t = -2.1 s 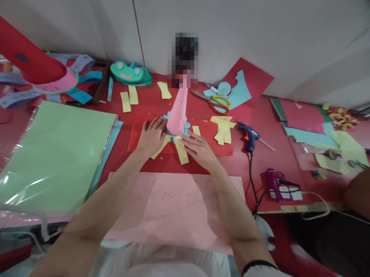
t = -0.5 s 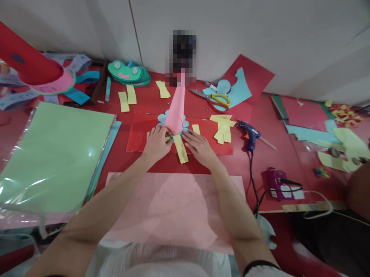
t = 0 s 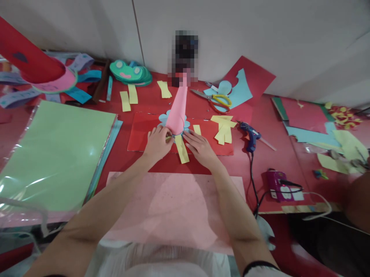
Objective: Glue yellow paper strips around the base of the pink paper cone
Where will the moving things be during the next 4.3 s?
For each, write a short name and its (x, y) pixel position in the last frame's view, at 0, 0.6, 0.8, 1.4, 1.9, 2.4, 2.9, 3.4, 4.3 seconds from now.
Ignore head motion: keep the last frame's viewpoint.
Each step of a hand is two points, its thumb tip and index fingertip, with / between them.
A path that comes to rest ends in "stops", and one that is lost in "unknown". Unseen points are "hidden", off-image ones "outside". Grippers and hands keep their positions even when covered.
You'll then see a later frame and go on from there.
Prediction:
left hand: (171, 137)/(170, 137) (173, 138)/(171, 137) (173, 138)/(171, 137) (172, 136)/(172, 136) (161, 133)/(163, 133) (160, 130)/(158, 126) (163, 130)/(163, 127) (177, 153)/(181, 141) (179, 153)/(182, 140)

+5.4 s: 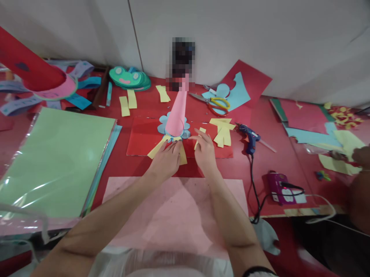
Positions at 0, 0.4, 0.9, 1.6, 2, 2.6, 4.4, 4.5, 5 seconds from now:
blue hot glue gun: (250, 137) (250, 137) (250, 137) (250, 137) (250, 137) (250, 137) (258, 128) (262, 126) (206, 131)
left hand: (176, 153)/(181, 143) (177, 152)/(182, 144) (180, 151)/(186, 147) (170, 144)/(176, 139) (171, 146)/(178, 139) (176, 150)/(180, 138) (147, 129)/(152, 114) (143, 126)/(147, 113) (162, 136)/(166, 127)
right hand: (200, 144)/(187, 138) (197, 143)/(187, 138) (192, 139)/(190, 128) (183, 146)/(177, 139) (182, 148)/(175, 140) (204, 138)/(198, 131) (258, 134)/(257, 134) (262, 131)/(260, 134) (201, 140)/(211, 133)

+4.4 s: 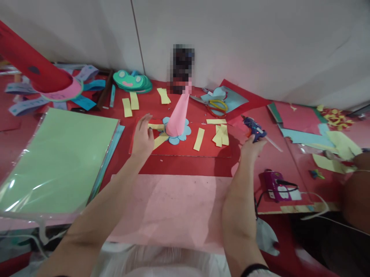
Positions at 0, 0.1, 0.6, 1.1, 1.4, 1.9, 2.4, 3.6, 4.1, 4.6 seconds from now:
blue hot glue gun: (255, 129) (259, 127) (205, 130) (196, 134) (196, 134) (198, 135) (197, 134) (199, 133) (201, 132) (206, 131)
left hand: (149, 128)/(154, 115) (146, 126)/(150, 114) (163, 136)/(166, 128) (167, 138)/(167, 129) (167, 139)/(167, 128) (169, 137)/(170, 122) (168, 138)/(166, 122) (169, 136)/(169, 127) stops
right hand: (255, 134)/(254, 134) (258, 131)/(257, 134) (201, 139)/(210, 133) (196, 144)/(202, 137) (196, 144)/(203, 139) (197, 144)/(204, 139) (195, 142)/(202, 138) (201, 142)/(204, 137) (202, 141)/(206, 136) (205, 140)/(211, 134)

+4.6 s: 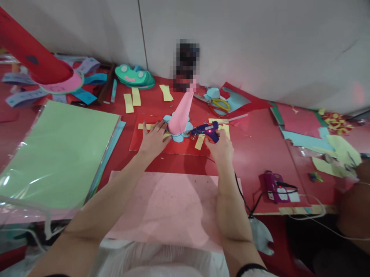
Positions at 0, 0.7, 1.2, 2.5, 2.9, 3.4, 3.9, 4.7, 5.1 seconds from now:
blue hot glue gun: (208, 130) (207, 128) (238, 127) (245, 138) stops
yellow paper strip: (221, 132) (221, 132) (221, 132) (226, 128) (201, 131) (178, 135) (199, 165) (191, 150) (186, 145)
yellow paper strip: hidden hidden hidden (217, 133) (193, 130) (188, 138) (189, 149) (212, 135) (213, 135)
left hand: (168, 134)/(169, 124) (168, 135)/(170, 124) (169, 133)/(170, 123) (166, 134)/(168, 123) (166, 129)/(168, 132) (179, 137)/(178, 138) (196, 167)/(199, 171) (189, 152)/(189, 146) (186, 146)/(185, 138)
right hand: (206, 139)/(212, 133) (209, 138)/(211, 131) (239, 130)/(237, 136) (223, 131)/(232, 121) (200, 136)/(206, 124) (189, 140)/(189, 132) (189, 152)/(178, 142) (214, 136)/(210, 127) (186, 146)/(187, 150)

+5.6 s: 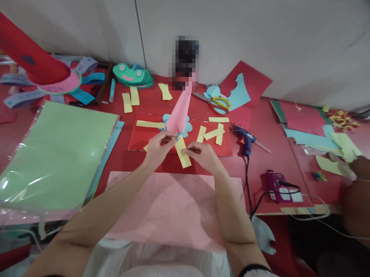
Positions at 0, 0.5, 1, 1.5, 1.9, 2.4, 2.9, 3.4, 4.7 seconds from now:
left hand: (178, 138)/(176, 137) (175, 138)/(175, 137) (172, 136)/(174, 132) (173, 136)/(176, 134) (173, 136)/(174, 136) (167, 135)/(170, 133) (170, 136)/(171, 135) stops
right hand: (182, 149)/(186, 154) (179, 153)/(182, 157) (179, 146)/(183, 152) (181, 145)/(182, 149) (182, 144)/(180, 141) (173, 151)/(172, 144) (179, 147)/(174, 139) (179, 148)/(174, 140) (195, 138)/(188, 132)

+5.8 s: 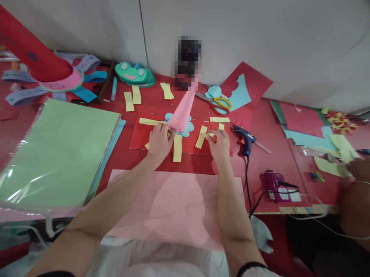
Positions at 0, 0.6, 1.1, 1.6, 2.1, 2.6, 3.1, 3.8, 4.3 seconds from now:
yellow paper strip: (177, 148) (177, 148) (169, 148) (166, 147) (167, 147) (167, 147) (149, 133) stops
yellow paper strip: (212, 135) (211, 136) (218, 130) (183, 143) (182, 144) (182, 148) (181, 149) (184, 148) (185, 149)
left hand: (172, 132)/(171, 134) (167, 134)/(166, 126) (161, 131)/(167, 124) (160, 129)/(168, 123) (161, 129)/(168, 124) (167, 131)/(169, 131) (174, 141)/(176, 139) stops
right hand: (208, 133)/(206, 133) (207, 137)/(208, 133) (217, 131)/(215, 130) (189, 150)/(187, 152) (189, 151)/(186, 153) (193, 140)/(192, 139) (186, 140)/(186, 137) stops

